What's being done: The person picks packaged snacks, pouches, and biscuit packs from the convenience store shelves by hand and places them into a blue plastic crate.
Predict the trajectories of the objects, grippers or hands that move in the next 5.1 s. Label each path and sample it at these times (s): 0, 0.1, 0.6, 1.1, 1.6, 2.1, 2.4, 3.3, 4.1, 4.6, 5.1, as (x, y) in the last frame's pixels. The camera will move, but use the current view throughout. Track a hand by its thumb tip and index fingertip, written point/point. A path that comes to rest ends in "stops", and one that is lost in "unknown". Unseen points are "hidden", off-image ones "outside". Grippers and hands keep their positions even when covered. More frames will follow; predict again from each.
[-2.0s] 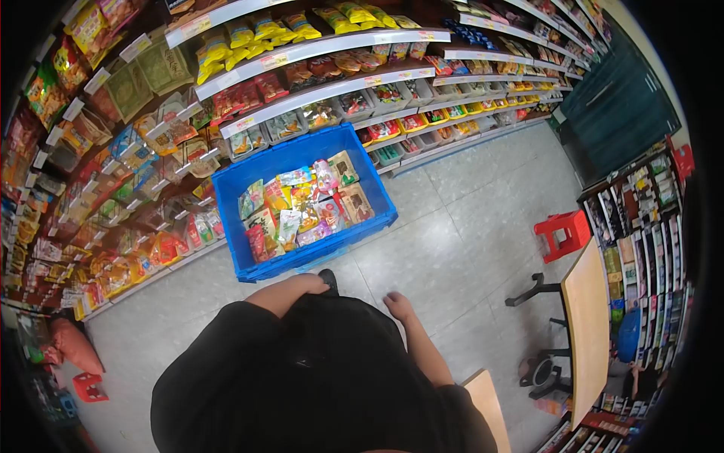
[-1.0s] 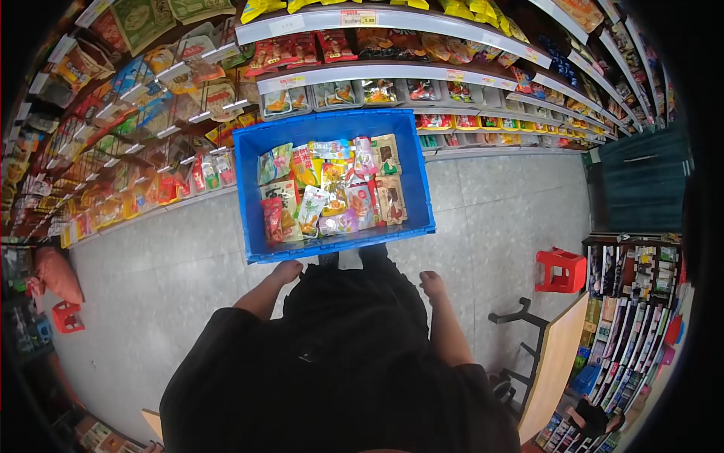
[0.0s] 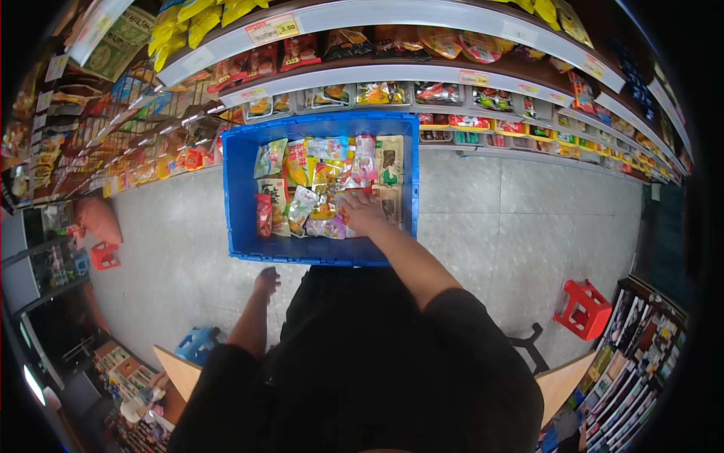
left hand: (274, 271)/(275, 270) (278, 290)/(278, 289) (303, 353)/(304, 349) (271, 300)/(275, 298) (307, 266)/(308, 264) (299, 296)/(298, 292) (348, 298)/(344, 301) (390, 306)/(385, 302) (383, 302)/(376, 302) (389, 311)/(384, 310) (393, 312)/(385, 311)
right hand: (348, 220)/(345, 199) (344, 218)/(341, 195) (342, 213)/(342, 196) (369, 247)/(372, 240) (422, 322)/(429, 320) (429, 324)/(434, 319) (465, 324)/(459, 326) (461, 336)/(458, 338) (460, 335)/(458, 336) (468, 333)/(463, 334) (471, 330)/(467, 331)

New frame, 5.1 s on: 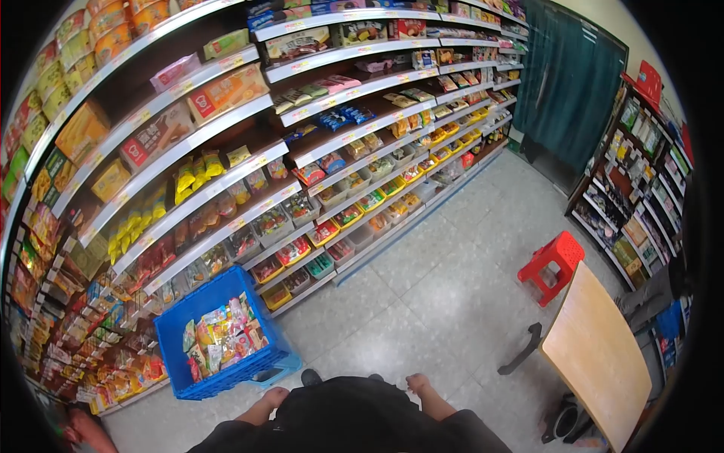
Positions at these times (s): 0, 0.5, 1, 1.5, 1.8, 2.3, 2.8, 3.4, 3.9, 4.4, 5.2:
yellow cracker pack: (111, 181) (111, 181) (111, 181) (111, 181) (111, 181) (111, 182) (103, 204) (181, 363) (175, 407) (179, 403) (200, 355)
left hand: (289, 391)/(289, 396) (283, 384)/(282, 382) (208, 351)/(205, 345) (91, 237)/(91, 229) (87, 216)/(83, 210) (99, 197)/(94, 195) (93, 221)/(87, 216) (172, 361)/(172, 354) (168, 405)/(168, 397) (166, 407)/(173, 403) (184, 368)/(187, 367)
right hand: (405, 380)/(406, 384) (387, 388)/(390, 390) (343, 320)/(344, 323) (145, 226)/(146, 193) (125, 213)/(116, 179) (117, 192)/(116, 160) (121, 206)/(118, 177) (179, 363)/(188, 345) (168, 405)/(177, 396) (177, 406)/(184, 397) (200, 353)/(207, 348)

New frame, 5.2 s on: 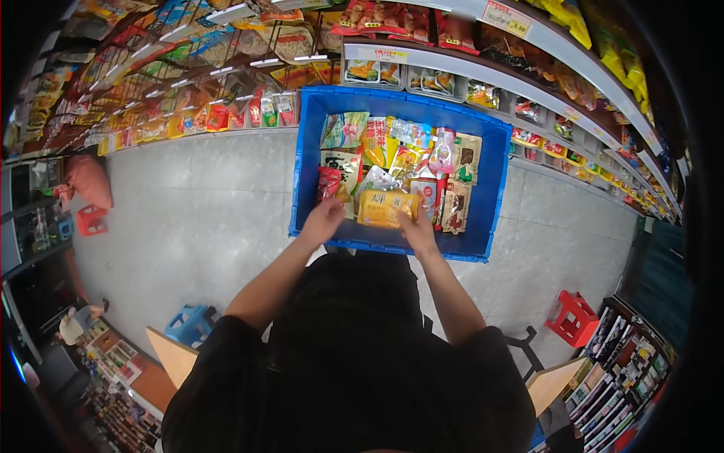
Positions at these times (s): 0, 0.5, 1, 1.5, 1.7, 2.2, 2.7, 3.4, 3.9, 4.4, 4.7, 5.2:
yellow cracker pack: (387, 210) (349, 200) (333, 205) (336, 203) (335, 206) (339, 207) (340, 209) (365, 152) (349, 168) (357, 167) (353, 158) (347, 121)
left hand: (346, 216)/(344, 207) (327, 187)/(328, 191) (329, 215)/(331, 201) (327, 216)/(330, 204) (328, 216)/(331, 203) (330, 207)/(339, 193) (338, 211)/(341, 199) (368, 155)/(360, 147) (354, 167)/(353, 156) (359, 166)/(356, 158) (353, 157)/(349, 147) (348, 144)/(361, 130)
right hand: (398, 215)/(404, 205) (361, 205)/(368, 192) (342, 213)/(360, 203) (353, 209)/(364, 203) (369, 224)/(377, 218) (368, 237)/(372, 234) (371, 238)/(375, 237) (372, 235)/(377, 236) stops

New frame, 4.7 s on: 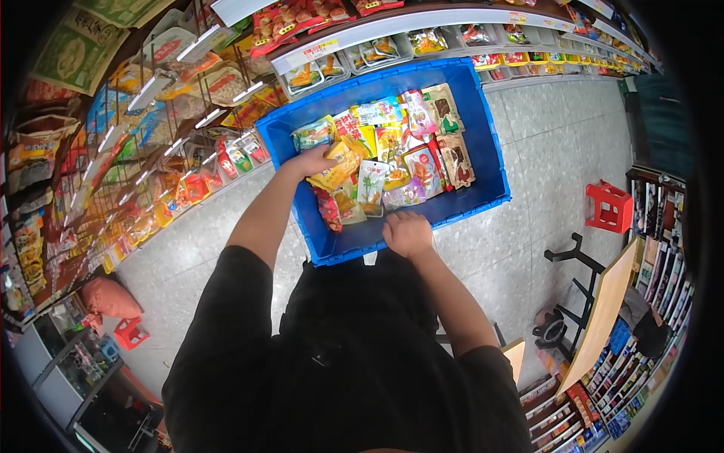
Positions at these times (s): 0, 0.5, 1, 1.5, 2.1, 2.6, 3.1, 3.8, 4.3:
yellow cracker pack: (337, 163) (313, 132) stops
small red snack pouch: (328, 210) (328, 210) (328, 210) (328, 210) (326, 201) (328, 192) (331, 197) (339, 214) (340, 210)
left hand: (336, 164)/(329, 155) (325, 154)/(331, 134) (327, 161)/(328, 135) (354, 231)/(349, 223) (340, 209)/(337, 205) (343, 219)/(342, 199) (347, 221)/(344, 197) (393, 259)/(383, 242) (393, 258)/(383, 245)
right hand: (388, 226)/(395, 225) (388, 225)/(396, 226) (388, 226)/(396, 225) (418, 257)/(420, 244) (503, 333)/(499, 332) (440, 331)/(444, 321) (434, 338)/(435, 332) (470, 317)/(467, 315) (479, 327)/(475, 326)

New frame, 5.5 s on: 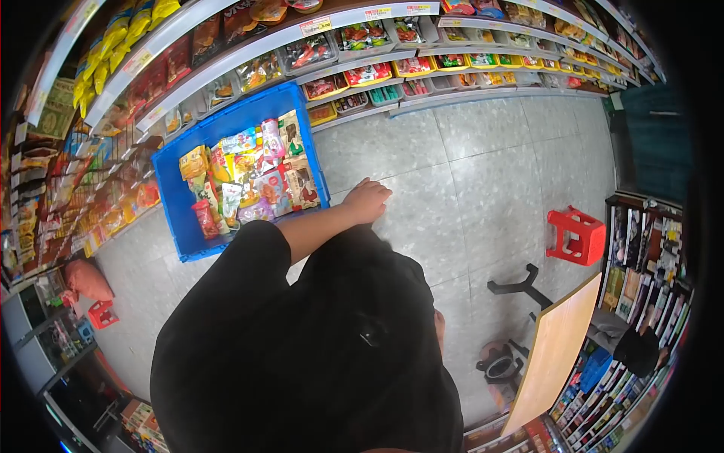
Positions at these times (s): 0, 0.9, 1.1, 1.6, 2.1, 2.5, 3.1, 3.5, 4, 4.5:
left hand: (382, 207)/(388, 195) (417, 193)/(408, 188) (460, 178)/(450, 170) (435, 183)/(422, 186) (441, 194)/(435, 195) (483, 144)/(473, 147) (525, 91)/(518, 92) (556, 81)/(547, 75) unknown
right hand: (432, 309)/(428, 307) (505, 249)/(501, 249) (501, 259)/(501, 259) (523, 229)/(520, 232) (508, 222)/(504, 225) (534, 218)/(528, 223) (568, 177)/(563, 183) (579, 139)/(581, 147) unknown

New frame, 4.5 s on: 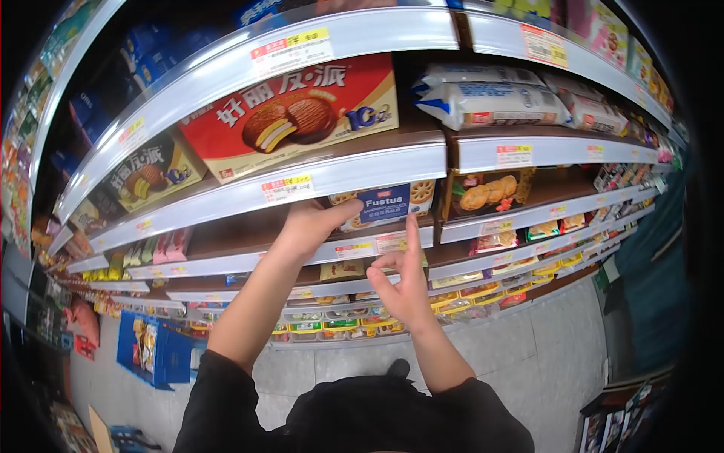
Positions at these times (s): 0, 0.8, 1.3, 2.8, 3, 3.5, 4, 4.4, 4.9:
blue and white Fustua biscuit pack: (381, 205) (265, 404) (197, 424) (133, 387) (126, 391) (114, 395) (112, 382) (129, 348) (136, 342)
left hand: (360, 210)/(351, 184) (238, 416)/(229, 393) (176, 430)/(176, 420) (118, 390)/(122, 387) (115, 394)/(118, 390) (109, 402)/(113, 399) (104, 388)/(109, 386) (105, 366)/(109, 367) (109, 354)/(112, 354)
right hand: (373, 272)/(409, 223) (268, 417)/(272, 383) (186, 414)/(193, 405) (128, 371)/(136, 375) (119, 376)/(127, 381) (109, 387)/(114, 391) (110, 382)/(114, 383) (125, 349)/(129, 349) (132, 342)/(137, 343)

